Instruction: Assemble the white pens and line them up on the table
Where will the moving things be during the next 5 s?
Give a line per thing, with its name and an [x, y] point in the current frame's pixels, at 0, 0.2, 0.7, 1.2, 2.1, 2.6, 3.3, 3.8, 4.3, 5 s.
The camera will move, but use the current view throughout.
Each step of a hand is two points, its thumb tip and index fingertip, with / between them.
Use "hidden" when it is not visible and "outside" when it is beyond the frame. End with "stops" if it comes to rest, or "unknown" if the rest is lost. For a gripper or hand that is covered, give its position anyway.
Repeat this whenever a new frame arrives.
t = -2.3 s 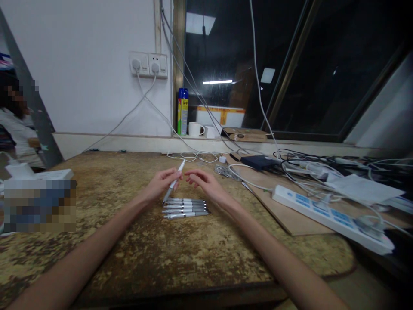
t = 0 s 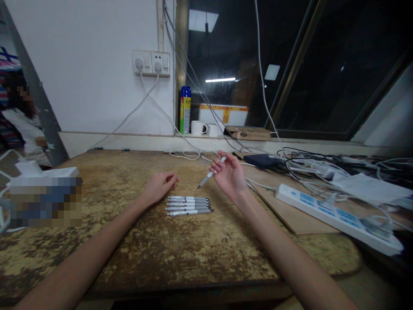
white pen with gray grip: [212, 173] [212, 172] [212, 172] [212, 172] [212, 172] [213, 172] [193, 180] [188, 187] [185, 194] [185, 195]
left hand: [178, 177]/[179, 184] [178, 177]/[179, 183] [178, 178]/[179, 184] [179, 178]/[179, 185] [178, 178]/[179, 184] [181, 177]/[183, 180] [187, 176]/[186, 177] [181, 187]/[181, 189] [177, 195]/[178, 195] [178, 193]/[179, 195]
right hand: [225, 153]/[222, 154] [229, 151]/[222, 154] [226, 152]/[222, 154] [226, 153]/[224, 155] [224, 153]/[220, 154] [214, 155]/[216, 157] [195, 171]/[193, 179] [197, 186]/[195, 190] [194, 194]/[193, 197] [193, 195]/[191, 196]

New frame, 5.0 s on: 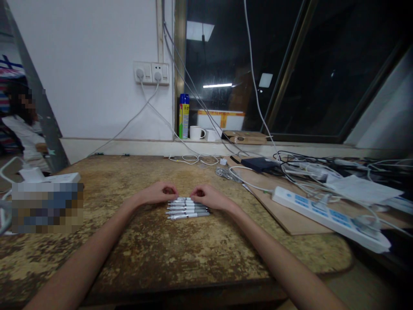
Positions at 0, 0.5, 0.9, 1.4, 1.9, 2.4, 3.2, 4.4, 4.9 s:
white pen with gray grip: [185, 199] [187, 199] [187, 199] [187, 199] [187, 199] [187, 199] [187, 191] [188, 185] [188, 184]
white pen with gray grip: [187, 202] [187, 202] [187, 202] [187, 202] [187, 202] [187, 202] [187, 194] [188, 187] [188, 187]
white pen with gray grip: [187, 208] [187, 208] [187, 208] [187, 208] [187, 208] [187, 207] [187, 198] [188, 191] [188, 190]
white pen with gray grip: [187, 212] [187, 212] [187, 212] [187, 212] [187, 212] [187, 211] [187, 202] [188, 194] [188, 193]
white pen with gray grip: [187, 216] [187, 216] [187, 216] [187, 216] [187, 216] [187, 215] [187, 205] [188, 196] [190, 196]
left hand: [178, 197]/[179, 198] [179, 193]/[178, 197] [171, 184]/[173, 190] [172, 185]/[173, 190] [170, 184]/[173, 186] [173, 191]/[175, 184] [173, 183]/[175, 180] [174, 178]/[178, 177] [166, 179]/[170, 178]
right hand: [193, 199]/[191, 200] [197, 189]/[196, 194] [206, 181]/[204, 189] [204, 182]/[202, 189] [204, 186]/[199, 188] [199, 194]/[197, 187] [201, 185]/[197, 181] [200, 179]/[198, 175] [215, 176]/[211, 180]

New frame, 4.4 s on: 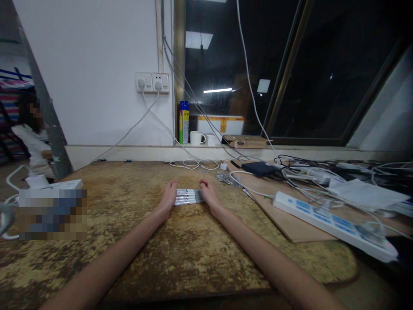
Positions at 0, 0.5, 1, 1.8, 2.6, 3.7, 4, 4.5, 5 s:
left hand: [175, 184]/[178, 182] [167, 185]/[171, 183] [167, 191]/[171, 196] [167, 191]/[171, 195] [166, 191]/[171, 195] [192, 199]/[193, 197] [193, 198]/[193, 196] [188, 193]/[188, 197] [190, 193]/[191, 195]
right hand: [201, 185]/[199, 180] [216, 182]/[212, 186] [215, 187]/[213, 193] [216, 187]/[213, 193] [205, 195]/[204, 199] [198, 197]/[198, 197] [196, 199]/[195, 199] [199, 196]/[196, 197] [193, 196]/[192, 193]

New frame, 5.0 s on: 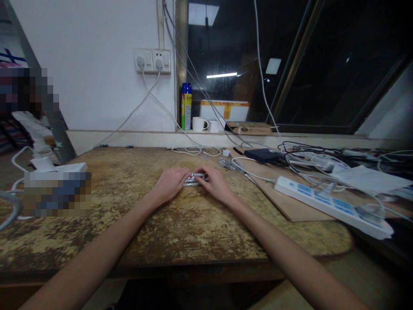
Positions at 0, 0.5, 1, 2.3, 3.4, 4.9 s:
white pen with gray grip: [193, 175] [192, 176] [191, 176] [192, 174] [187, 174] [172, 169]
left hand: [191, 175]/[192, 178] [191, 176]/[191, 179] [191, 176]/[190, 181] [187, 175]/[192, 174] [187, 176]/[191, 174] [178, 171]/[181, 168]
right hand: [194, 178]/[194, 176] [194, 176]/[192, 177] [193, 178]/[192, 178] [200, 172]/[198, 170] [200, 170]/[198, 178] [205, 168]/[203, 168]

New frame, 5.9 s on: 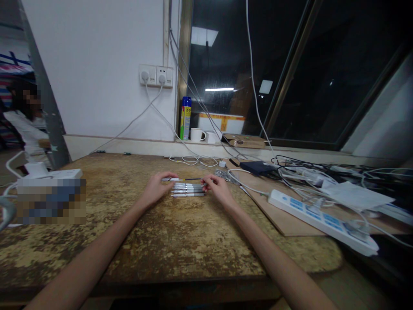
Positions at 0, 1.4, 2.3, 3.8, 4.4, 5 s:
white pen with gray grip: [170, 179] [172, 180] [172, 177] [174, 179] [174, 180] [177, 184]
left hand: [176, 181]/[179, 179] [178, 182]/[181, 180] [179, 178]/[182, 176] [180, 180]/[183, 178] [181, 181]/[183, 179] [185, 186]/[187, 183]

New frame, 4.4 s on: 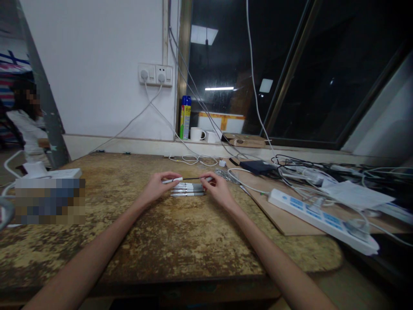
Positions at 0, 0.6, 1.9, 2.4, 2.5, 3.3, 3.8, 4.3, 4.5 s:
white pen with gray grip: [174, 180] [177, 184] [177, 181] [184, 183] [184, 183] [186, 185] stops
gray pen grip section: [208, 180] [205, 184] [206, 180] [198, 183] [198, 183] stops
left hand: [181, 181]/[182, 179] [184, 185]/[187, 183] [184, 183]/[185, 181] [186, 185]/[188, 183] [186, 185]/[188, 183] [187, 187]/[189, 185] stops
right hand: [201, 180]/[199, 179] [197, 182]/[195, 187] [204, 178]/[201, 177] [195, 184]/[193, 182] [195, 184]/[192, 182] [194, 185]/[192, 183] [196, 182]/[192, 184] stops

